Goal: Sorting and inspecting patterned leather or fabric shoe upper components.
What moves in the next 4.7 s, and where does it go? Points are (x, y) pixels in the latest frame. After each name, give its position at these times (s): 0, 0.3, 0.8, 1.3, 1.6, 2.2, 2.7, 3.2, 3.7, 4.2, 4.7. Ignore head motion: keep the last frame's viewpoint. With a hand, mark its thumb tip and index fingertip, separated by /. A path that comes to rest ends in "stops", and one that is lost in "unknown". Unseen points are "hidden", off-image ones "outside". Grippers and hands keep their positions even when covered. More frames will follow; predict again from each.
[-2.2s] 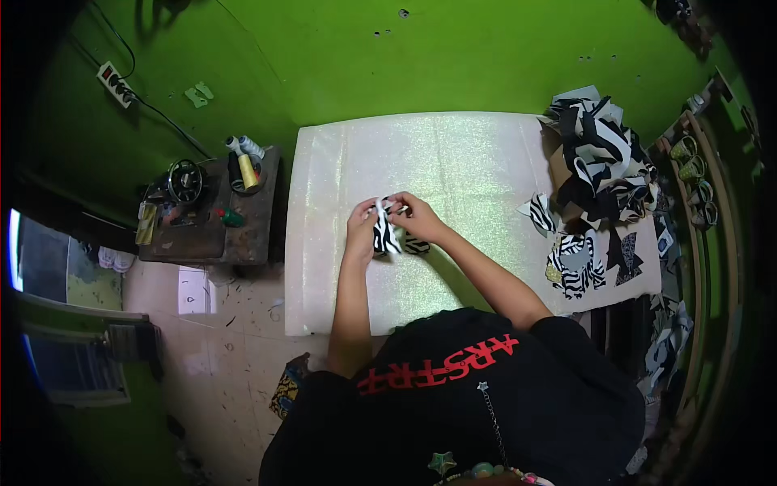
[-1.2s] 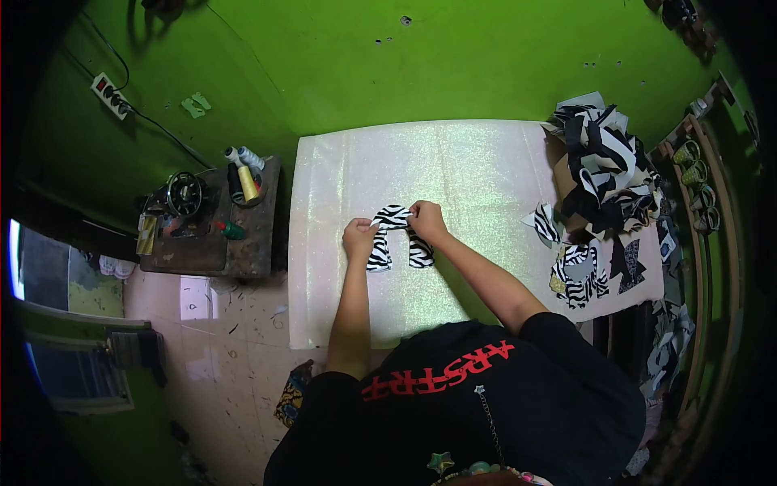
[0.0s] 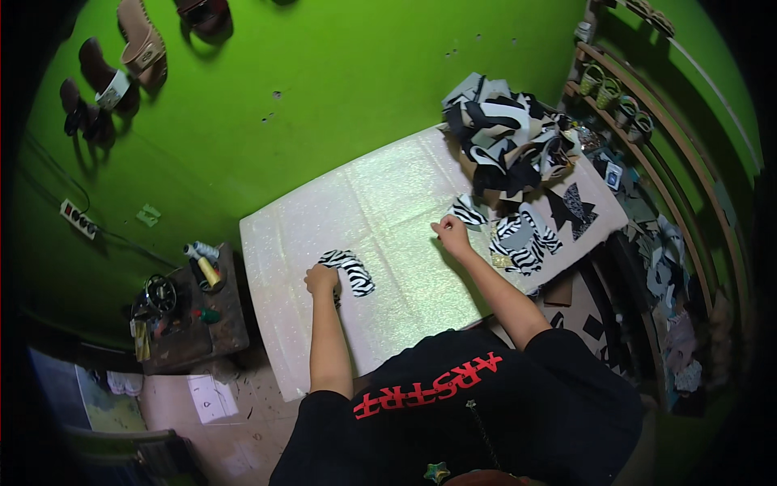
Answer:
gray U-shaped piece: (520, 237) (518, 236) (514, 235) (529, 227) (555, 206) (524, 229) stops
zebra-print U-shaped upper: hidden hidden (501, 232) (514, 226) (519, 228) (481, 225) (447, 230) (368, 258) (332, 268) stops
left hand: (332, 268)/(322, 271) (396, 237)/(375, 234) (490, 243)/(487, 238) (501, 242)/(494, 234) (507, 252)/(493, 238) (459, 227)/(458, 229) (422, 235)/(421, 236) (355, 295)/(351, 288) (321, 299)/(317, 294) (324, 300)/(318, 296) (330, 298)/(331, 287)
right hand: (431, 226)/(439, 231) (494, 202)/(500, 210) (521, 225)/(524, 208) (539, 208)/(535, 204) (563, 200)/(557, 194) (531, 210)/(530, 204) (477, 225)/(476, 218) (385, 254)/(387, 246) (355, 267)/(354, 258) (359, 269)/(360, 259) (372, 268)/(365, 263)

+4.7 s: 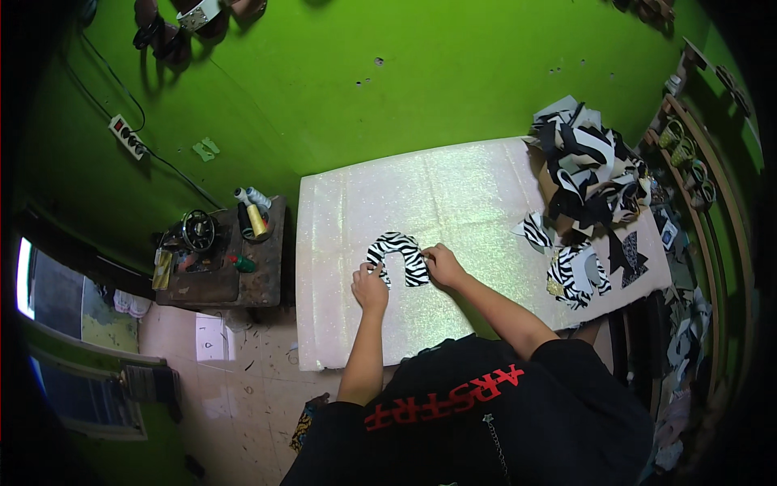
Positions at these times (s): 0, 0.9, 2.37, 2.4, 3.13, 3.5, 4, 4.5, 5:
small zebra-print toe piece: (534, 231) (528, 229) (423, 247) (417, 247) (391, 241) stops
left hand: (379, 278)/(382, 267) (504, 267)/(505, 249) (419, 256)/(415, 247) (411, 257)/(406, 246) (377, 255)/(371, 250) (378, 256)/(377, 250) (396, 266)/(376, 247) (483, 250)/(455, 226) (563, 197)/(548, 168)
right hand: (431, 260)/(424, 252) (528, 245)/(538, 228) (439, 238)/(443, 230) (433, 239)/(436, 231) (408, 243)/(412, 238) (409, 247)/(416, 247) (471, 244)/(472, 245) (539, 224)/(541, 226) (588, 126)/(593, 117)

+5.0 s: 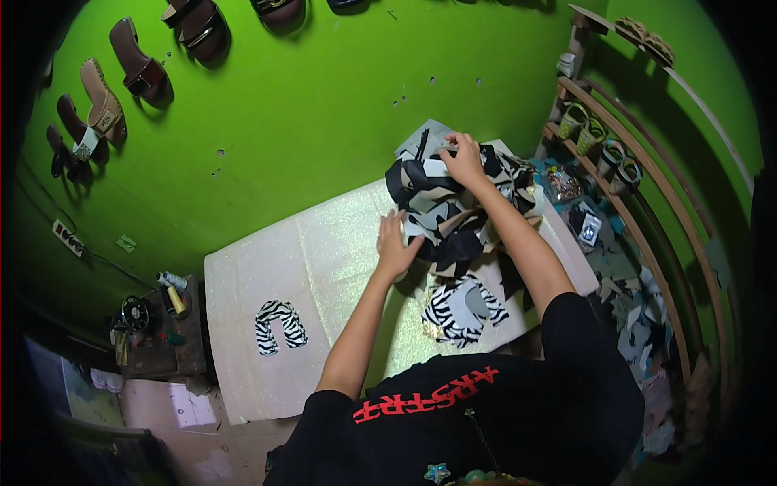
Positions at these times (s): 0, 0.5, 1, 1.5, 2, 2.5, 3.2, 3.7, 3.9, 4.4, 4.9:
bunch of black, white and beige cutouts: (444, 200) (450, 211) (460, 230) (460, 230) (461, 231) (463, 231) (464, 226) (463, 235) stops
black U-shaped leather upper: hidden (429, 133) (429, 133) (429, 133) (424, 139) (417, 151) (420, 133) (449, 178) (453, 188) (463, 180) (465, 163)
bunch of white-backed U-shaped pieces: hidden hidden hidden hidden hidden (415, 160) (425, 139) (467, 189) (473, 199) (464, 227) (461, 223)
left hand: (423, 238)/(402, 211) (427, 196)/(409, 170) (442, 206)/(439, 190) unknown
right hand: (443, 152)/(449, 139) (444, 167)/(440, 162) (460, 195)/(453, 189) (452, 168)/(451, 157) (441, 142)/(441, 124) (428, 163)/(426, 150) (438, 138)/(431, 133) (491, 200)/(472, 193) (493, 225)/(475, 206) (473, 225)/(476, 200) (468, 196)/(474, 189)

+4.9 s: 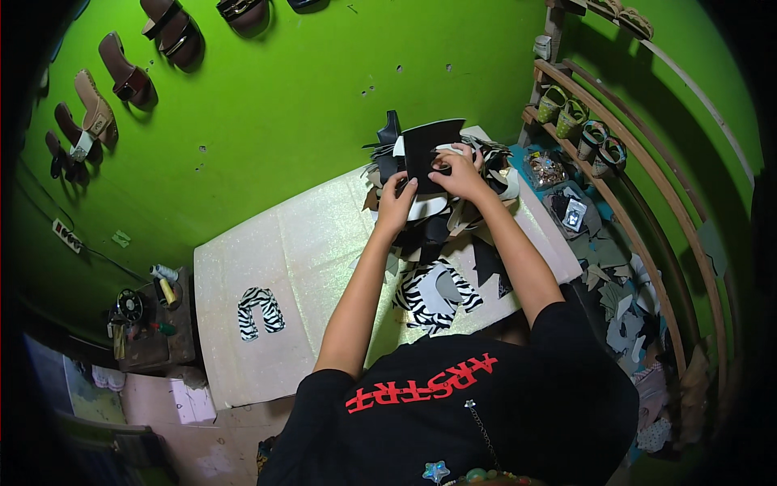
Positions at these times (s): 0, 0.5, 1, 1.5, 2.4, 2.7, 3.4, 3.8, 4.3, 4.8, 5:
stack of zebra-print U-shaped uppers: (259, 309) (259, 309) (259, 309) (254, 308) (249, 305) (241, 306) stops
zebra-print U-shaped upper: (257, 304) (257, 304) (257, 304) (253, 305) (249, 301) (241, 302) stops
small zebra-print toe piece: (255, 295) (255, 295) (255, 295) (252, 297) (246, 294) (238, 295) stops
black U-shaped leather upper: (424, 146) (457, 131) (323, 210) (299, 281) (287, 282) (281, 281) (279, 274) stops
bunch of white-backed U-shaped pieces: (426, 207) (422, 184) (422, 170) stops
left hand: (415, 182)/(410, 176) (422, 185)/(421, 179) (314, 235)/(309, 220) (274, 302)/(266, 289) (239, 314)/(229, 303) (235, 314)/(219, 303) (317, 310)/(297, 292) (323, 302)/(302, 287) (428, 298)/(427, 294) (458, 284)/(460, 278) (450, 270)/(449, 258)
right hand: (432, 178)/(438, 172) (453, 149)/(465, 138) (369, 193)/(395, 176) (334, 275)/(339, 261) (326, 274)/(327, 260) (318, 275)/(319, 262) (331, 278)/(332, 262) (370, 287)/(370, 275) (476, 278)/(481, 270) (477, 273)/(496, 257) (473, 272)/(476, 269)

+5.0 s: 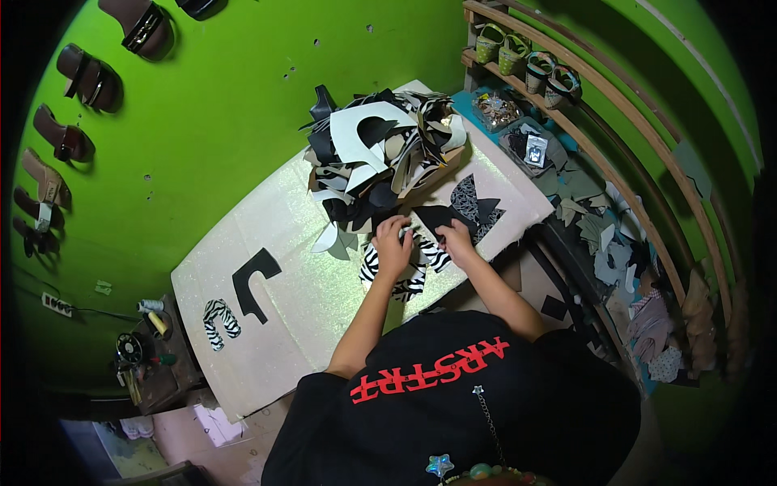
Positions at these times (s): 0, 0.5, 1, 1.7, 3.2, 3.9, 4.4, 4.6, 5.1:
bunch of white-backed U-shaped pieces: (354, 137) (354, 137) (354, 137) (354, 137) (354, 137) (354, 137) (355, 154) (358, 151) (365, 161)
small black leather toe piece: (435, 221) (370, 260) (265, 279) (254, 262) (251, 264) stops
left hand: (410, 233)/(407, 221) (351, 256)/(354, 254) (265, 298)/(260, 287) (253, 279)/(249, 279) (253, 283)/(250, 277) (290, 266)/(276, 260) (343, 186)/(322, 162) (385, 171)/(372, 140) (398, 194)/(382, 169)
right hand: (437, 230)/(440, 225) (384, 263)/(383, 258) (286, 272)/(291, 271) (273, 253)/(279, 252) (272, 260)/(277, 255) (284, 236)/(283, 229) (319, 112)/(319, 109) (337, 105)/(333, 101) (335, 110)/(333, 106)

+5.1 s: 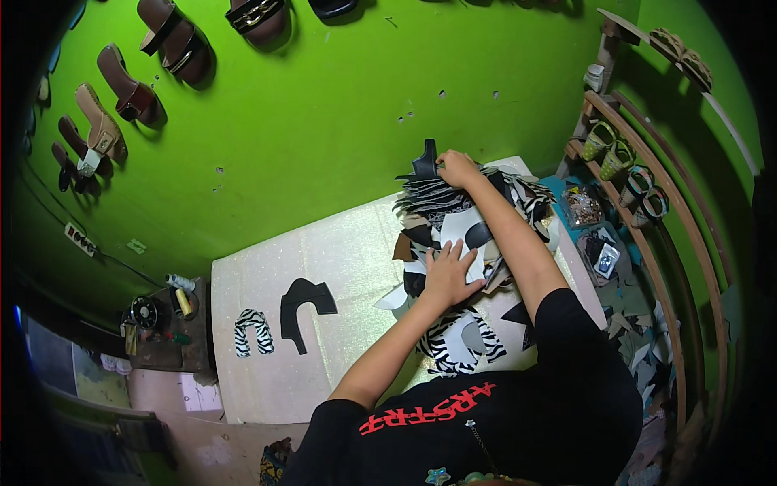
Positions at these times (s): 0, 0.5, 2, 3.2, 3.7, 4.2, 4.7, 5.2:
black U-shaped leather upper: (426, 163) (425, 170) (450, 149) (314, 297) (316, 296) (314, 295) (343, 268) (345, 274)
left hand: (482, 282)/(473, 251) (481, 283)/(473, 251) (444, 253)/(413, 218) (294, 320)/(295, 316) (299, 318)/(294, 311) (297, 317)/(285, 310) (301, 308)/(293, 296) (303, 309)/(297, 298)
right hand: (440, 169)/(438, 163) (437, 189)/(442, 184) (487, 130)/(500, 109) (337, 295)/(341, 289) (341, 300)/(339, 292) (342, 297)/(344, 287) (368, 283)/(367, 277) (368, 289)/(368, 284)

